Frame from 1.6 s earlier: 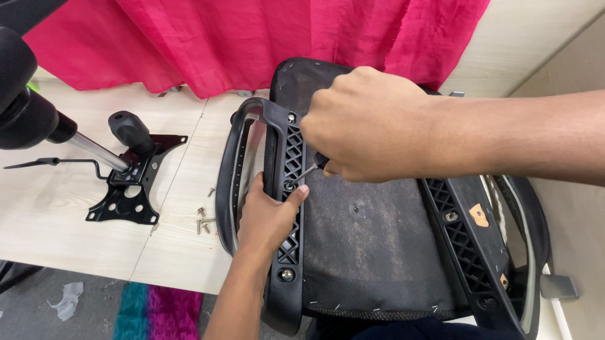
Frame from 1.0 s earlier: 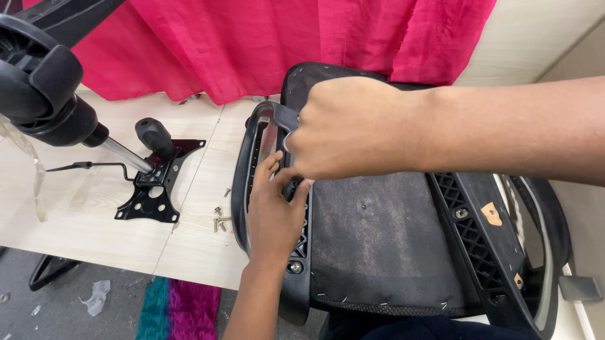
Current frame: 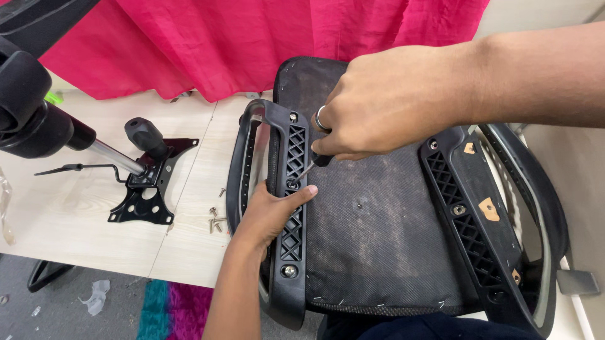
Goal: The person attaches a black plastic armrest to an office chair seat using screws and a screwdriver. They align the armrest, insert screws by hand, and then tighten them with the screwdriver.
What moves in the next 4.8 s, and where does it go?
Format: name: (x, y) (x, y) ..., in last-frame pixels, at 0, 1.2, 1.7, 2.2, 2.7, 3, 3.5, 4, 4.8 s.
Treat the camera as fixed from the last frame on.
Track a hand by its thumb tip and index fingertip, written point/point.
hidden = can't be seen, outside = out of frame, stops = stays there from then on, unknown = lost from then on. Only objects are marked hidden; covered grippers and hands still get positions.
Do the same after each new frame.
black-handled screwdriver: (322, 159) (323, 155) (326, 143) (318, 160) (321, 157) (321, 155) (334, 152) (372, 163) (359, 234)
left hand: (314, 192)/(298, 183) (315, 191)/(284, 192) (311, 190)/(286, 190) (313, 189)/(287, 188) (313, 191)/(279, 188) (314, 191)/(269, 186) (307, 189)/(281, 182) (282, 253)/(260, 215) (291, 272)/(267, 216)
right hand: (344, 165)/(327, 140) (325, 159)/(328, 150) (333, 152)/(339, 140) (339, 169)/(329, 142) (324, 159)/(329, 147) (325, 154)/(328, 147) (344, 160)/(345, 143) (396, 175)/(388, 158) (362, 254)/(358, 224)

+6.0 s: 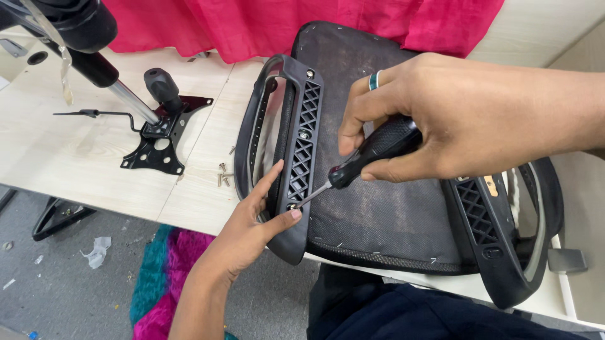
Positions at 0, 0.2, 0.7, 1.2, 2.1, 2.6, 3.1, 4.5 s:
black-handled screwdriver: (355, 164) (352, 165) (345, 168) (342, 165) (307, 186) (299, 186) (317, 188) (323, 224)
left hand: (302, 216)/(283, 164) (305, 216)/(282, 166) (301, 217)/(281, 164) (291, 209)/(280, 165) (288, 200)/(278, 160) (273, 196)/(279, 162) (272, 194)/(275, 160) (287, 186)/(266, 182)
right hand: (373, 177)/(359, 154) (365, 179)/(345, 144) (353, 187)/(340, 134) (369, 164)/(353, 124) (324, 174)/(294, 125) (311, 166)/(292, 114) (321, 173)/(323, 135) (335, 199)/(311, 131)

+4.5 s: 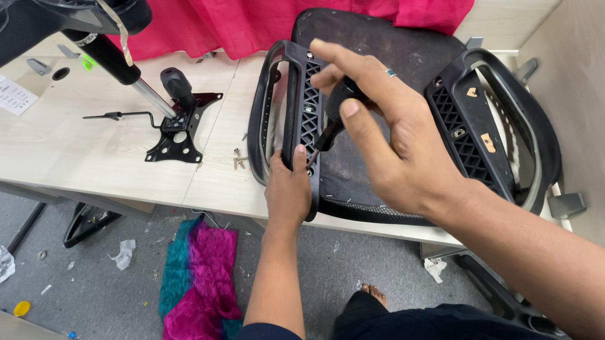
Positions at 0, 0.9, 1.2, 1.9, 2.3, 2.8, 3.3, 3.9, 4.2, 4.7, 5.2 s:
black-handled screwdriver: (334, 125) (340, 118) (339, 119) (344, 120) (352, 124) (349, 123) (344, 126) (357, 124) (364, 125) (358, 126) (351, 121)
right hand: (342, 103)/(319, 43) (354, 110)/(335, 43) (340, 101)/(327, 57) (369, 108)/(355, 48) (379, 118)/(365, 60) (356, 113)/(347, 56) (353, 112)/(341, 65) (370, 113)/(364, 65) (376, 129)/(360, 66) (370, 130)/(362, 73) (366, 124)/(356, 54)

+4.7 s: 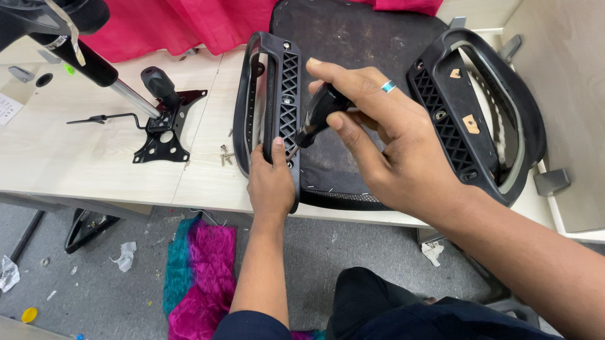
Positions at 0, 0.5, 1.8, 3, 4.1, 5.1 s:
right hand: (329, 123)/(312, 66) (325, 117)/(302, 46) (332, 118)/(315, 66) (352, 112)/(331, 53) (336, 114)/(313, 60) (327, 114)/(308, 61)

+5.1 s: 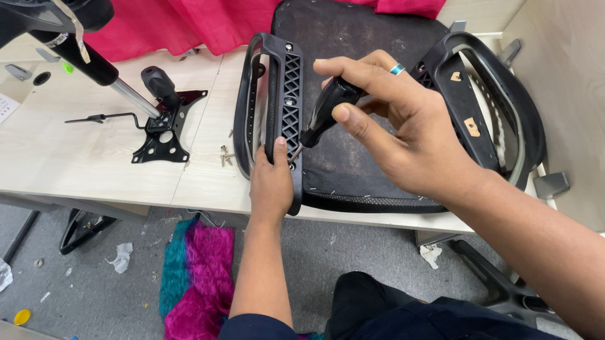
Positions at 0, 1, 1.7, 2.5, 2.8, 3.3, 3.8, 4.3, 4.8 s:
right hand: (334, 114)/(316, 61) (329, 113)/(308, 63) (332, 107)/(307, 54) (352, 97)/(324, 42) (361, 98)/(334, 41) (352, 98)/(333, 46) (352, 97)/(327, 46) (349, 108)/(327, 57) (345, 111)/(330, 55)

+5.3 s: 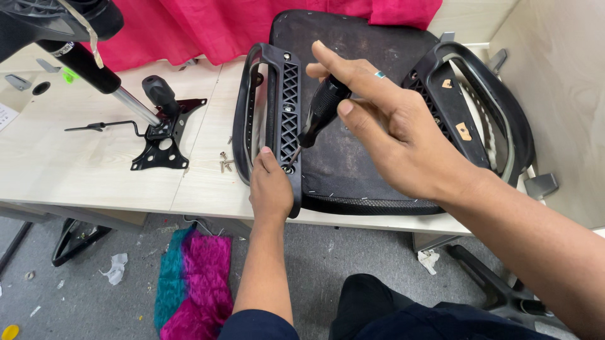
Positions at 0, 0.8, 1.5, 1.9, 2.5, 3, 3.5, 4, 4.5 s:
black-handled screwdriver: (317, 118) (314, 112) (318, 118) (317, 120) (310, 119) (299, 115) (297, 119) (305, 118) (313, 110)
left hand: (263, 148)/(265, 151) (263, 147)/(266, 152) (263, 148)/(266, 152) (275, 149)/(267, 133) (300, 167)/(294, 148) (315, 164)/(280, 146) (302, 161)/(265, 148) stops
right hand: (347, 113)/(322, 51) (328, 106)/(305, 50) (339, 106)/(317, 60) (341, 107)/(317, 58) (323, 107)/(304, 64) (303, 96)/(293, 49) (306, 98)/(285, 54) (320, 98)/(306, 53) (330, 87)/(313, 45)

